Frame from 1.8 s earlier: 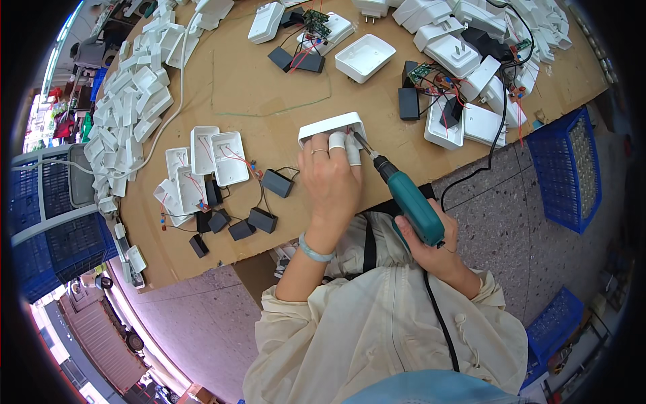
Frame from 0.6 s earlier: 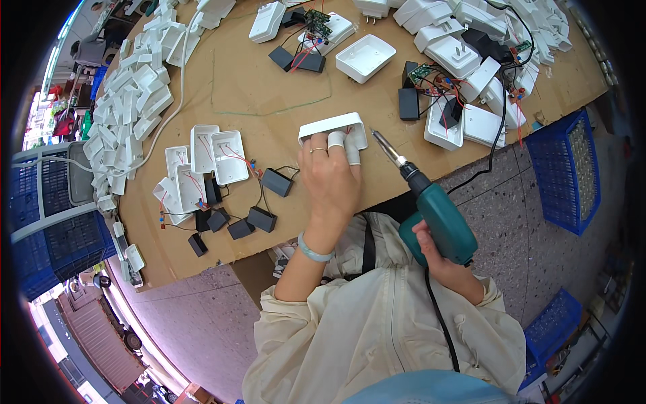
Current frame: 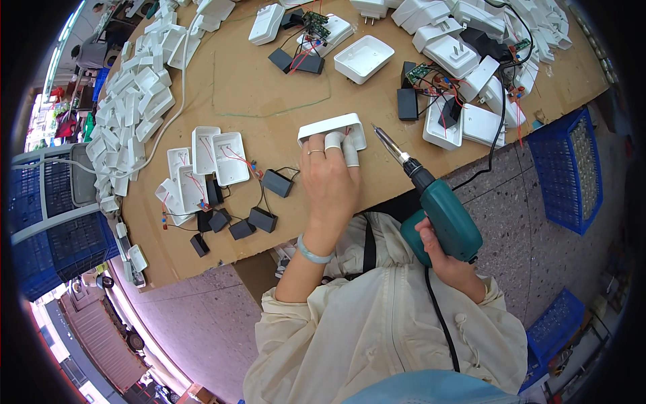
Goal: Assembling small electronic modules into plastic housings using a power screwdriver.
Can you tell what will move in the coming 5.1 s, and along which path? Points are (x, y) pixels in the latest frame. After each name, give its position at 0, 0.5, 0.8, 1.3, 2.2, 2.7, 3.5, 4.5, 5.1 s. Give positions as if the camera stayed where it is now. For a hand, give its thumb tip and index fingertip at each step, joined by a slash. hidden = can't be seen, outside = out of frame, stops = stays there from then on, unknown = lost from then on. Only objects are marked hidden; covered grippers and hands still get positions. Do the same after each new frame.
teal corded gun-shaped power tool: (448, 216) (430, 213) (418, 206) (415, 206) (409, 211) (409, 211) (461, 217) (454, 219) (425, 216)
right hand: (417, 233)/(424, 225) (408, 230)/(416, 213) (399, 224)/(407, 206) (396, 224)/(406, 207) (395, 230)/(406, 214) (394, 231)/(405, 214) (430, 233)/(432, 208) (421, 233)/(425, 226) (405, 232)/(416, 213)

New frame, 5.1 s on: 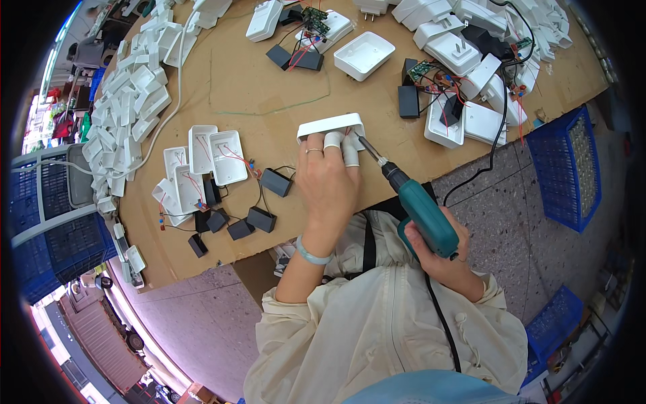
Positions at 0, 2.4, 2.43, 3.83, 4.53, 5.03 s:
teal corded gun-shaped power tool: (426, 215) (415, 219) (418, 220) (476, 202) (502, 195) (504, 196)
white plastic housing shell: (331, 127) (333, 128) (332, 128) (227, 135) (230, 140) (230, 140)
black block module with red wires: (307, 60) (307, 60) (307, 60) (307, 60) (314, 63) (286, 53)
green circuit board with wired black blocks: (315, 21) (315, 21) (315, 21) (315, 21) (300, 36) (278, 31)
left hand: (342, 142)/(336, 137) (345, 140)/(338, 138) (345, 140)/(338, 138) (240, 148)/(222, 153) (280, 49)/(275, 49) outside
right hand: (406, 231)/(417, 212) (400, 235)/(411, 216) (401, 236)/(413, 217) (445, 217)/(450, 194) (473, 205)/(480, 185) (475, 204)/(482, 184)

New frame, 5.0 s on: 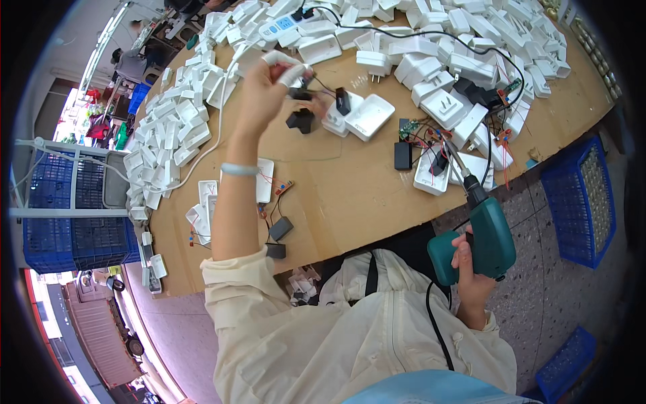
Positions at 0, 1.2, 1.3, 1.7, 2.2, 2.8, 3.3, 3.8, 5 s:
teal corded gun-shaped power tool: (490, 234) (487, 231) (485, 233) (473, 245) (472, 243) (489, 240) (491, 238) stops
white plastic housing shell: (369, 117) (362, 178) (362, 183) (369, 171) stops
black block module with red wires: (301, 121) (299, 193) (299, 193) (299, 193) (282, 191) hidden hidden hidden (297, 196)
black block module with red wires: (300, 115) (300, 115) (300, 115) (300, 115) (291, 154) (345, 82) (345, 82) (330, 77) (319, 76)
green circuit board with wired black blocks: (301, 94) (263, 134) stops
left hand: (291, 60)/(292, 59) (346, 206)/(350, 200) (346, 208)/(350, 201) (356, 193)/(356, 182) (266, 98)/(276, 93) (282, 82)/(292, 78) (317, 102)/(316, 93) (311, 94)/(311, 87) (310, 212)/(304, 183)
right hand: (462, 242)/(469, 225) (459, 243)/(465, 226) (458, 243)/(464, 226) (444, 258)/(451, 239) (444, 254)/(449, 235) (459, 250)/(466, 231) (463, 248)/(469, 231) (464, 249)/(471, 231) (462, 246)/(467, 227)

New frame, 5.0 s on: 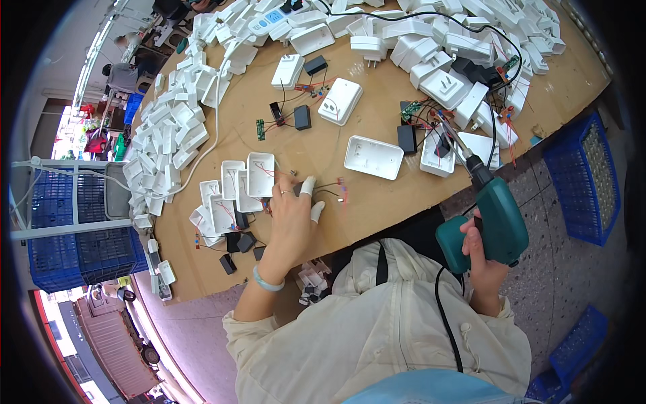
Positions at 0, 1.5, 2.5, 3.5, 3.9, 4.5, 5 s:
teal corded gun-shaped power tool: (500, 216) (490, 219) (498, 213) (482, 221) (473, 217) (469, 219) (462, 225)
white plastic housing shell: (373, 158) (353, 154) (347, 151) (348, 158) (338, 155) (341, 152) (348, 155)
black block module with red wires: (301, 189) (294, 201) (308, 209) (292, 198) (293, 200) (297, 196) (298, 195)
left hand: (315, 205)/(307, 175) (361, 174)/(363, 163) (346, 161)/(353, 172) (340, 166)/(330, 149) (329, 191)/(323, 171) (354, 168)/(354, 153) (356, 171)/(353, 158)
right hand: (472, 230)/(477, 209) (459, 233)/(463, 212) (465, 229)/(469, 207) (452, 237)/(456, 215) (445, 236)/(449, 214) (441, 238)/(444, 215) (436, 243)/(440, 221)

